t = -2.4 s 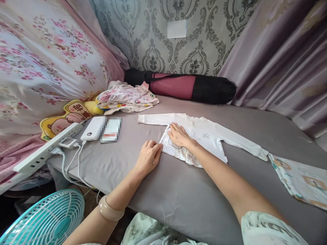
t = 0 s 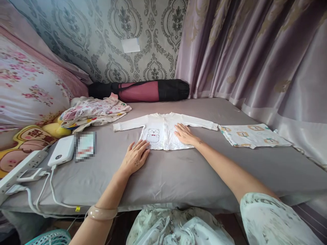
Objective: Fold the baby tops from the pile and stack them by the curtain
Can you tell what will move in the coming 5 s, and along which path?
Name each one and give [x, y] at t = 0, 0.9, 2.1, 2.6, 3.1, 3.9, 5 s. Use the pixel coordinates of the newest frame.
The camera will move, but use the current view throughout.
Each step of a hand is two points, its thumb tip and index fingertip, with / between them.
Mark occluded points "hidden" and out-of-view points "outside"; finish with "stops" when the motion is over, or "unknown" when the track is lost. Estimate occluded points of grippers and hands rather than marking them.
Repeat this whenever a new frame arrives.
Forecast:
white long-sleeved baby top: [165, 130] [165, 130] [166, 133] [168, 131] [168, 131] [172, 130] [166, 130]
left hand: [148, 151]/[150, 144] [148, 152]/[151, 146] [149, 153]/[152, 146] [163, 129]/[166, 129] [182, 123]/[183, 118] [183, 123]/[182, 115] [162, 119]/[161, 114]
right hand: [175, 132]/[175, 127] [180, 162]/[172, 152] [210, 123]/[211, 123] [203, 104]/[204, 106] [207, 103]/[208, 104] [185, 99]/[185, 102] [165, 118]/[164, 114]

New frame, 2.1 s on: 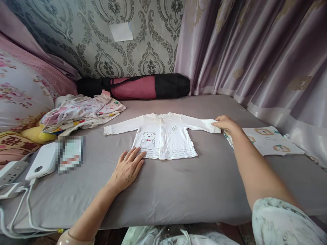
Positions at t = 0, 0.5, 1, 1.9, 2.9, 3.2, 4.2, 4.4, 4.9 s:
left hand: [142, 162]/[146, 153] [159, 134]/[162, 133] [181, 125]/[182, 119] [181, 124]/[181, 116] [159, 121]/[157, 115] [157, 121]/[159, 117] [163, 124]/[163, 119] [162, 123]/[162, 118] [162, 124]/[160, 118]
right hand: [212, 125]/[213, 125] [206, 104]/[206, 106] [210, 103]/[211, 105] [184, 99]/[185, 102] [162, 120]/[161, 115] [163, 121]/[163, 116] [169, 121]/[175, 116] [172, 119]/[177, 115] unknown

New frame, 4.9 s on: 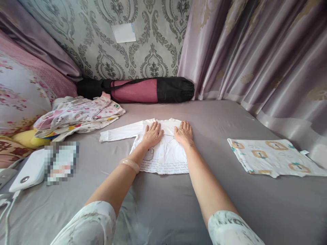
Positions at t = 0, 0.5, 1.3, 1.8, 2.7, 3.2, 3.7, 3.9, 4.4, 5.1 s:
white long-sleeved baby top: [166, 145] [166, 145] [166, 145] [166, 145] [166, 145] [166, 145] [166, 145] [160, 145] stops
left hand: [162, 131]/[160, 124] [166, 136]/[163, 128] [167, 138]/[162, 128] [166, 137]/[162, 128] [166, 142]/[161, 132] [168, 155]/[163, 143] [128, 135]/[129, 132] [108, 133]/[103, 130] [108, 134]/[105, 135] [105, 112]/[101, 112]

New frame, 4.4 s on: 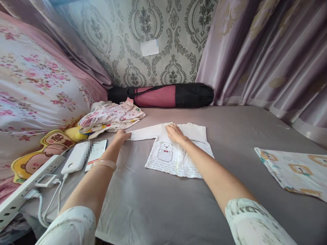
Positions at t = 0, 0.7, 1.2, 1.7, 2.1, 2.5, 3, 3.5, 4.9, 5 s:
left hand: [131, 134]/[128, 135] [131, 115]/[128, 114] [157, 112]/[153, 112] [167, 119]/[169, 118] [162, 133]/[165, 126] [164, 132]/[165, 126] [175, 130]/[176, 124] [177, 133]/[176, 127] [174, 129]/[169, 126] [174, 130]/[168, 126]
right hand: [167, 130]/[165, 130] [156, 136]/[160, 125] [170, 123]/[168, 124] [191, 123]/[183, 126] [188, 129]/[185, 126] [191, 134]/[192, 123] [179, 132]/[178, 124] [179, 134]/[178, 128] [191, 131]/[197, 127] [191, 132]/[198, 129]

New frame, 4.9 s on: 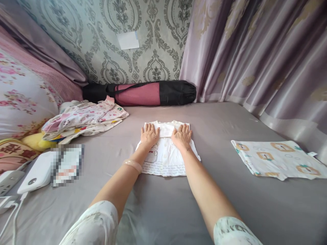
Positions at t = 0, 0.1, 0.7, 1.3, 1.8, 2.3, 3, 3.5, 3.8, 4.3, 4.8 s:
white long-sleeved baby top: [167, 146] [167, 146] [167, 146] [167, 146] [167, 146] [167, 146] [167, 146] [166, 150] [166, 150] [166, 142] [168, 135]
left hand: [158, 128]/[154, 125] [159, 129]/[154, 125] [164, 128]/[161, 123] [165, 134]/[165, 126] [162, 134]/[161, 127] [157, 132]/[154, 126] [142, 145]/[135, 138] [140, 163]/[139, 152] [135, 170]/[140, 155] [143, 144]/[144, 142] [146, 131]/[147, 129]
right hand: [176, 129]/[182, 125] [176, 129]/[182, 126] [172, 128]/[173, 122] [169, 134]/[167, 126] [172, 135]/[169, 128] [178, 131]/[178, 125] [193, 143]/[193, 139] [196, 169]/[191, 160] [203, 169]/[191, 159] [192, 143]/[187, 141] [189, 131]/[185, 128]

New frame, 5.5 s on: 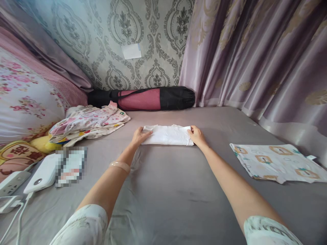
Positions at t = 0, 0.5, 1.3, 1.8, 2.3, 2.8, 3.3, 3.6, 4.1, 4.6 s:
left hand: [151, 132]/[146, 130] [145, 130]/[143, 135] [143, 144]/[139, 146] [141, 135]/[144, 132] [164, 134]/[163, 129] [165, 134]/[162, 128] [156, 134]/[152, 129] [152, 136]/[148, 130] [154, 133]/[150, 126] [157, 134]/[155, 129]
right hand: [188, 130]/[188, 129] [192, 130]/[192, 131] [195, 146]/[196, 148] [192, 134]/[190, 135] [165, 136]/[164, 129] [166, 135]/[166, 128] [172, 135]/[177, 129] [180, 136]/[184, 130] [180, 132]/[183, 127] [177, 133]/[180, 128]

